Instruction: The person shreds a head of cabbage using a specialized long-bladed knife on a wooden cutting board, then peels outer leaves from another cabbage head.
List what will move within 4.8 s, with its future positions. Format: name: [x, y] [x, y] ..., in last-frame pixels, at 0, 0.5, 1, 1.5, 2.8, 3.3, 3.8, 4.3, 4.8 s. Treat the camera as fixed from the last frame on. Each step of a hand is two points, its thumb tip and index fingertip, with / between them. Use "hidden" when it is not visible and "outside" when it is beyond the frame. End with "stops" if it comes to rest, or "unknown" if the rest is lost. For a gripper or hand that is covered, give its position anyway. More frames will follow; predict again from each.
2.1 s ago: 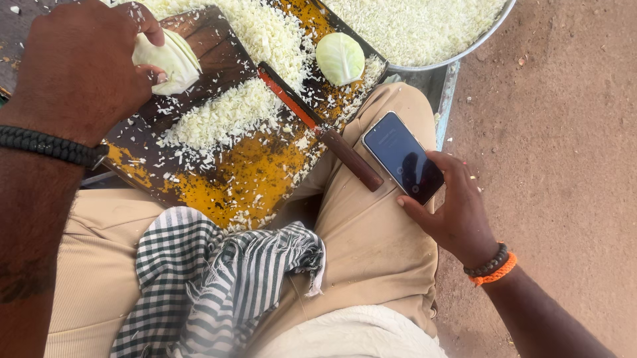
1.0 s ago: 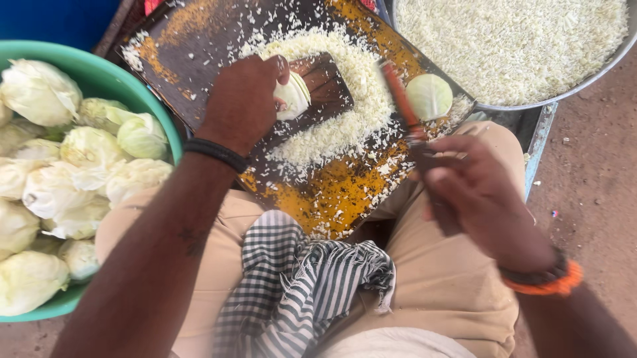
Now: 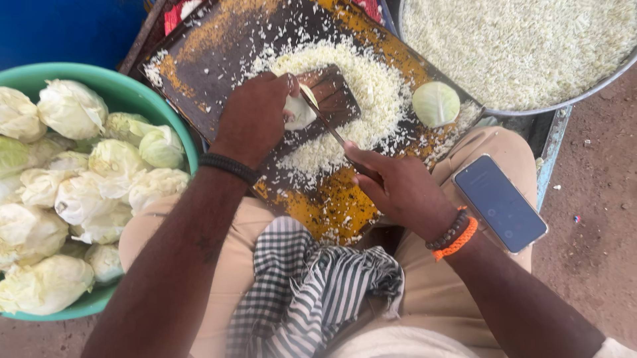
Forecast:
long knife with orange blade and brown handle: [341, 141] [337, 138] [337, 137] [340, 148] [341, 153] [340, 153] [337, 149] [333, 150] [329, 149]
left hand: [284, 106]/[287, 96] [280, 102]/[285, 98] [280, 102]/[286, 97] [282, 107]/[283, 105] [285, 110]/[278, 108] [283, 110]/[277, 113] [278, 115]/[281, 114] [280, 116]/[280, 117] [273, 120]/[279, 120]
right hand: [359, 180]/[350, 147] [356, 177]/[347, 144] [351, 175]/[342, 141] [356, 185]/[346, 153] [359, 194]/[347, 159] [356, 195]/[344, 161] [359, 195]/[341, 157] [352, 191]/[337, 159] [348, 190]/[332, 158]

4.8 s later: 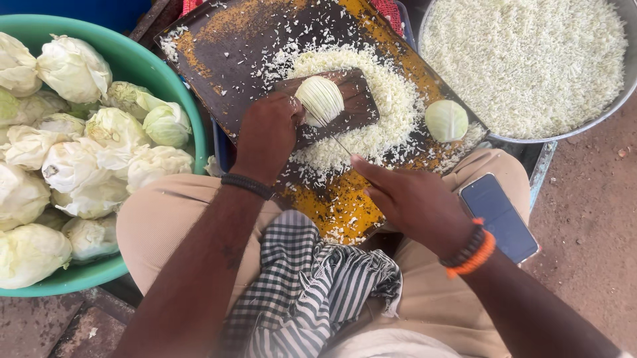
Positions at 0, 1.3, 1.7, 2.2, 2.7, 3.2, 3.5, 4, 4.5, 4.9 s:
long knife with orange blade and brown handle: [345, 150] [367, 156] [341, 136] [377, 147] [385, 130] [396, 125] [389, 127] [372, 134] [378, 122] [376, 133]
cabbage half: [318, 100] [329, 106] [331, 95] [337, 105] [322, 95] [308, 92] [308, 92] [320, 99] [342, 107] [338, 106]
left hand: [295, 114]/[301, 115] [309, 132]/[312, 91] [308, 108]/[305, 83] [328, 142]/[341, 68] [325, 125]/[309, 89] [351, 134]/[362, 132] [348, 127]/[344, 106] [320, 131]/[305, 81] [337, 138]/[315, 102] [324, 86]/[321, 86]
right hand: [369, 192]/[357, 159] [376, 189]/[371, 162] [338, 160]/[344, 131] [375, 191]/[384, 153] [383, 175]/[392, 138] [391, 173]/[402, 137] [387, 176]/[396, 142] [369, 178]/[379, 141] [372, 166]/[384, 125] [387, 176]/[382, 142]

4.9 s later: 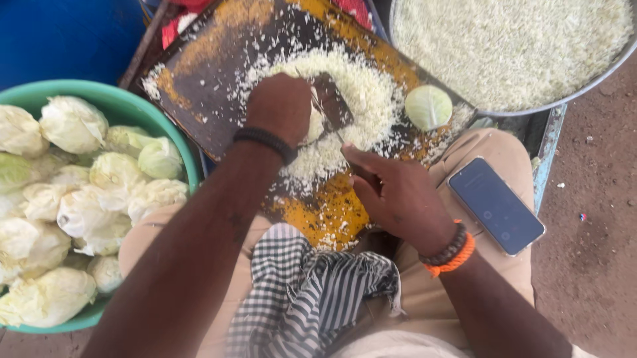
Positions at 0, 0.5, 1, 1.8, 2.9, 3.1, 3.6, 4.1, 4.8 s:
long knife with orange blade and brown handle: [341, 141] [335, 138] [334, 139] [331, 143] [320, 142] [341, 134] [335, 146] [343, 133] [331, 140]
left hand: [297, 100]/[295, 100] [300, 99]/[299, 101] [300, 102]/[304, 102] [298, 133]/[292, 111] [297, 129]/[289, 109] [309, 126]/[286, 106] [302, 128]/[284, 107] [307, 135]/[289, 111] [298, 115]/[296, 103]
right hand: [358, 182]/[350, 149] [347, 171]/[341, 141] [345, 168]/[335, 139] [336, 172]/[331, 145] [328, 173]/[322, 143] [351, 174]/[348, 141] [342, 179]/[341, 151] [344, 181]/[353, 138] [337, 174]/[332, 144]

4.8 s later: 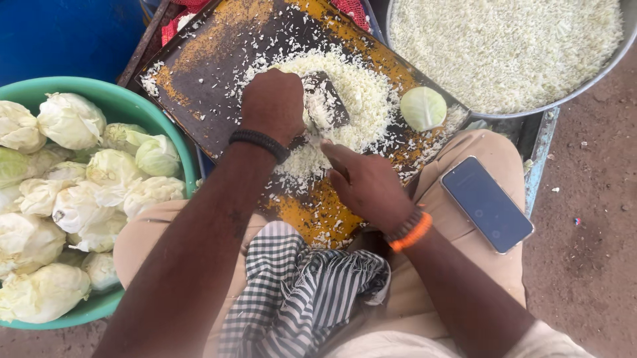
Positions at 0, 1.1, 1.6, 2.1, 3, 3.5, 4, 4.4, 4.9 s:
long knife with orange blade and brown handle: [322, 137] [328, 142] [307, 138] [302, 139] [296, 141] [297, 141] [296, 151] [297, 144] [295, 141]
cabbage half: [301, 117] [288, 114] [285, 121] [284, 122] stops
left hand: [289, 113]/[288, 101] [295, 134]/[289, 99] [275, 105]/[269, 96] [282, 113]/[271, 100] [279, 108]/[266, 97] [266, 96]/[266, 95] [271, 95]/[272, 96] [267, 99]/[267, 98] [270, 98]/[268, 100]
right hand: [329, 170]/[323, 141] [336, 182]/[338, 145] [310, 160]/[303, 132] [309, 165]/[305, 139] [302, 167]/[296, 139] [316, 180]/[308, 149] [301, 179]/[295, 152] [315, 184]/[308, 153] [303, 178]/[301, 140]

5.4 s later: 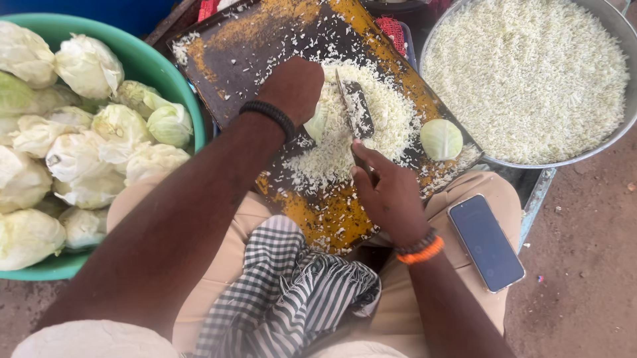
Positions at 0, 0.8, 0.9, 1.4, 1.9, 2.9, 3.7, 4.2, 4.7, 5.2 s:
long knife with orange blade and brown handle: [353, 134] [336, 144] [341, 141] [340, 137] [337, 135] [333, 140] [379, 118] [384, 126] [384, 121] [388, 138]
cabbage half: [316, 121] [321, 125] [322, 125] [323, 118] [323, 113] [328, 115] [331, 110] [335, 118] [326, 113] [326, 113]
left hand: [303, 89]/[304, 90] [314, 89]/[315, 88] [316, 87]/[316, 86] [316, 100]/[314, 94] [316, 92]/[314, 93] [314, 98]/[324, 95] [337, 99]/[328, 67] [324, 122]/[343, 103] [341, 83]/[327, 54] [334, 70]/[321, 81]
right hand: [355, 170]/[358, 144] [341, 162]/[338, 142] [352, 178]/[351, 153] [344, 163]/[343, 141] [343, 160]/[340, 136] [336, 172]/[335, 142] [377, 161]/[384, 130] [383, 165]/[388, 137] [378, 168]/[395, 126] [380, 172]/[390, 146]

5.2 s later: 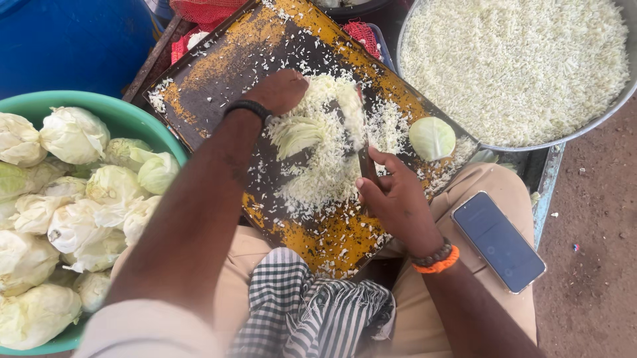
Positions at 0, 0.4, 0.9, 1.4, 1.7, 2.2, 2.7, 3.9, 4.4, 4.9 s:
long knife with orange blade and brown handle: [363, 147] [334, 155] [322, 161] [322, 161] [322, 158] [328, 159] [318, 159] [326, 160] [318, 165] [317, 162]
left hand: [305, 84]/[296, 97] [298, 129]/[295, 118] [302, 112]/[300, 112] [300, 113]/[299, 113] [297, 113]/[296, 115] [297, 110]/[297, 110] [299, 114]/[299, 114] [292, 114]/[292, 114] stops
right hand: [360, 183]/[368, 153] [339, 191]/[340, 162] [327, 190]/[327, 163] [325, 190]/[324, 163] [327, 187]/[325, 161] [336, 192]/[335, 164] [326, 187]/[322, 162] [335, 193]/[334, 164] [331, 205]/[328, 176] [330, 203]/[326, 171]

